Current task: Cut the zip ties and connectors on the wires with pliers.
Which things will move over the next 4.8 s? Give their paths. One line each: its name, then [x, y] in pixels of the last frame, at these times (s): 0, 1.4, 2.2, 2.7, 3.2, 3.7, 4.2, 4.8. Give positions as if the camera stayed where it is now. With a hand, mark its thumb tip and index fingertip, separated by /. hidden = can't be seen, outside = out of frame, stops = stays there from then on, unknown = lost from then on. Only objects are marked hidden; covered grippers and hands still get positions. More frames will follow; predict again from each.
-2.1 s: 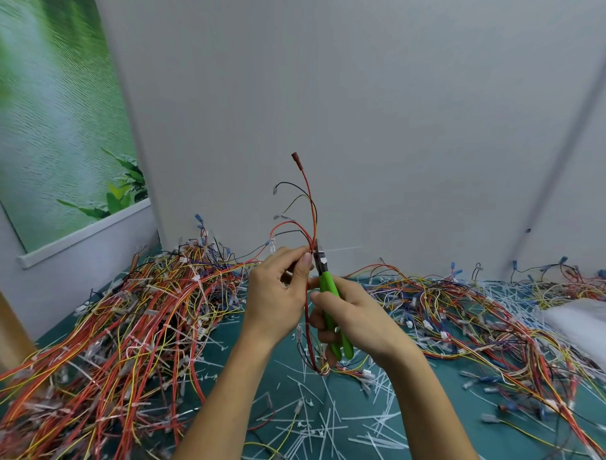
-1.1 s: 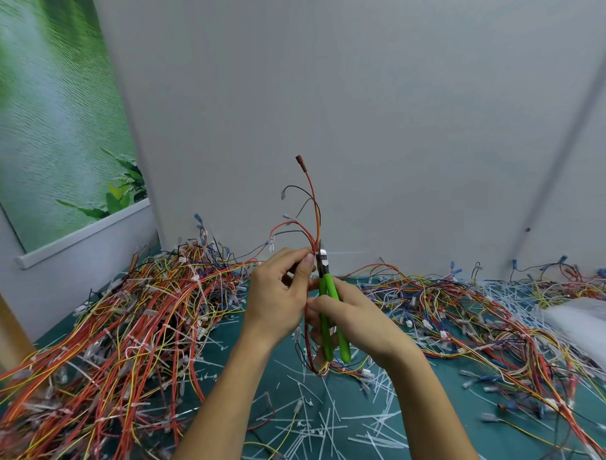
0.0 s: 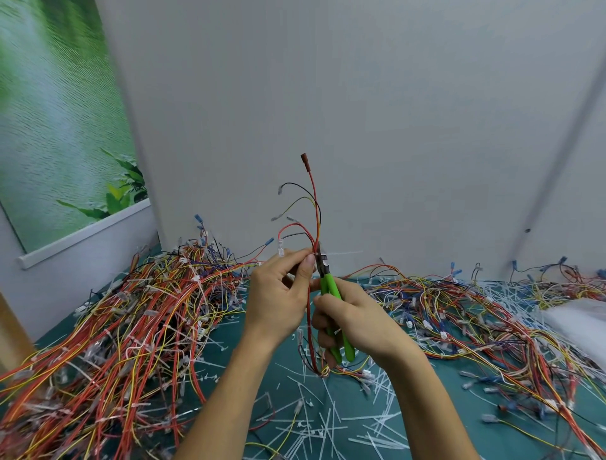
green-handled cutting pliers: [328, 283] [328, 286] [328, 287] [327, 287] [325, 288] [325, 286] [321, 287] [369, 274]
right hand: [314, 299]/[309, 304] [316, 304]/[313, 305] [318, 310]/[306, 304] [317, 312]/[304, 302] [311, 314]/[301, 302] [314, 305]/[308, 306] [310, 306]/[307, 306] [351, 271]/[330, 277]

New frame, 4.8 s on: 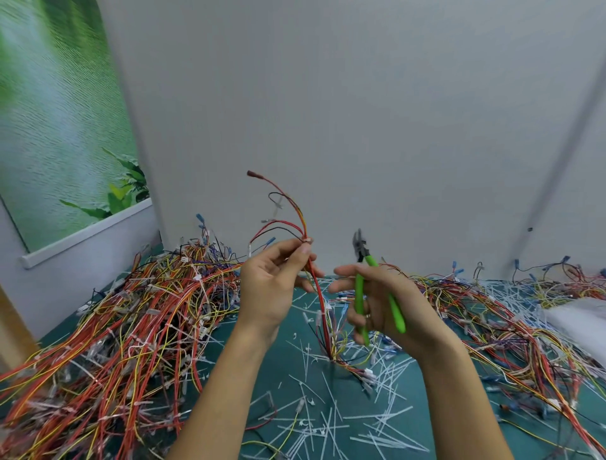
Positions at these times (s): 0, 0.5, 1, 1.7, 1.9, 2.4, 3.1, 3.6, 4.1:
green-handled cutting pliers: [370, 273] [359, 267] [332, 271] [381, 253] [383, 250] [375, 254] [383, 257] [379, 263] [373, 263]
red, yellow and black wire harness: [313, 275] [312, 278] [290, 303] [339, 279] [336, 278] [329, 285] [334, 279] [326, 277] [325, 281]
left hand: [306, 248]/[312, 242] [278, 241]/[285, 238] [277, 243]/[277, 245] [352, 278]/[337, 271] [346, 270]/[338, 266] [333, 274]/[335, 274] [341, 276]/[341, 274] [333, 270]/[333, 261] [333, 279]/[331, 274]
right hand: [352, 270]/[331, 276] [346, 280]/[318, 278] [305, 303]/[303, 284] [343, 255]/[355, 246] [342, 255]/[358, 245] [340, 262]/[348, 252] [341, 269]/[359, 258] [344, 265]/[350, 246] [334, 272]/[345, 256]

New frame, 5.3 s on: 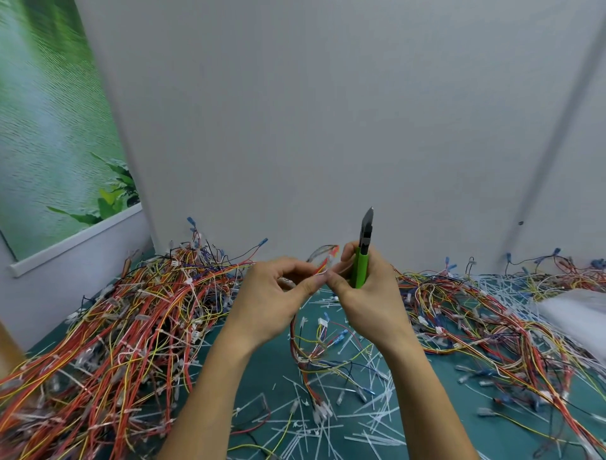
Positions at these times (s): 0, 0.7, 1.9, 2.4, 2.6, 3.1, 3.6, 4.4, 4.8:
green-handled cutting pliers: [362, 256] [372, 254] [323, 285] stops
red, yellow and black wire harness: [308, 283] [299, 285] [292, 273] [294, 271] [297, 272] [297, 273] [295, 279] [300, 288] [301, 287]
left hand: [325, 276]/[324, 274] [292, 268]/[303, 263] [289, 250]/[294, 235] [293, 250]/[295, 233] [300, 257]/[301, 242] [302, 254]/[304, 241] [297, 257]/[296, 257] [303, 260]/[307, 260] [302, 258]/[306, 260]
right hand: [323, 271]/[338, 259] [333, 261]/[348, 256] [305, 292]/[314, 294] [299, 295]/[308, 314] [301, 296]/[306, 313] [302, 288]/[305, 306] [297, 290]/[308, 308] [297, 288]/[305, 299] [303, 292]/[303, 300]

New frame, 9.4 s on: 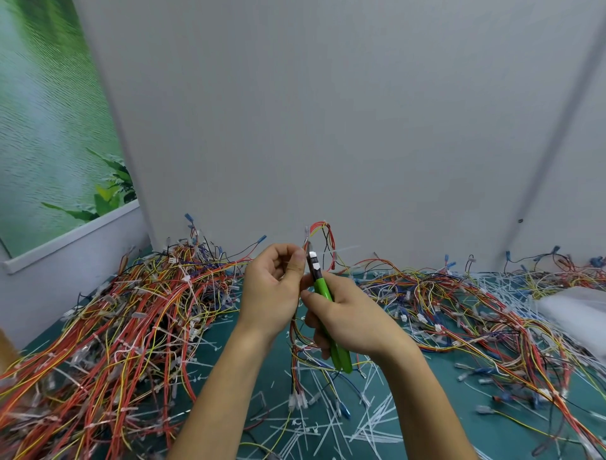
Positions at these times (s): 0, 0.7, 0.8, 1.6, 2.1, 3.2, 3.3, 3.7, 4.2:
green-handled cutting pliers: [321, 285] [318, 288] [319, 289] [321, 287] [321, 289] [352, 269] [348, 269] [337, 278] [340, 267]
red, yellow and black wire harness: [299, 285] [297, 287] [296, 286] [299, 285] [301, 286] [281, 283] [280, 283] [268, 281] [296, 276]
left hand: [300, 252]/[304, 254] [296, 250]/[302, 252] [297, 250]/[301, 252] [301, 250]/[304, 254] [302, 251]/[306, 256] [275, 241]/[281, 244] [273, 241]/[281, 242] [246, 226]/[257, 233] [293, 238]/[297, 243]
right hand: [303, 291]/[303, 299] [300, 292]/[302, 299] [300, 292]/[302, 300] [301, 292]/[304, 303] [301, 294]/[305, 301] [321, 266]/[321, 269] [316, 264]/[317, 268] [303, 284]/[311, 281] [300, 277]/[311, 261]

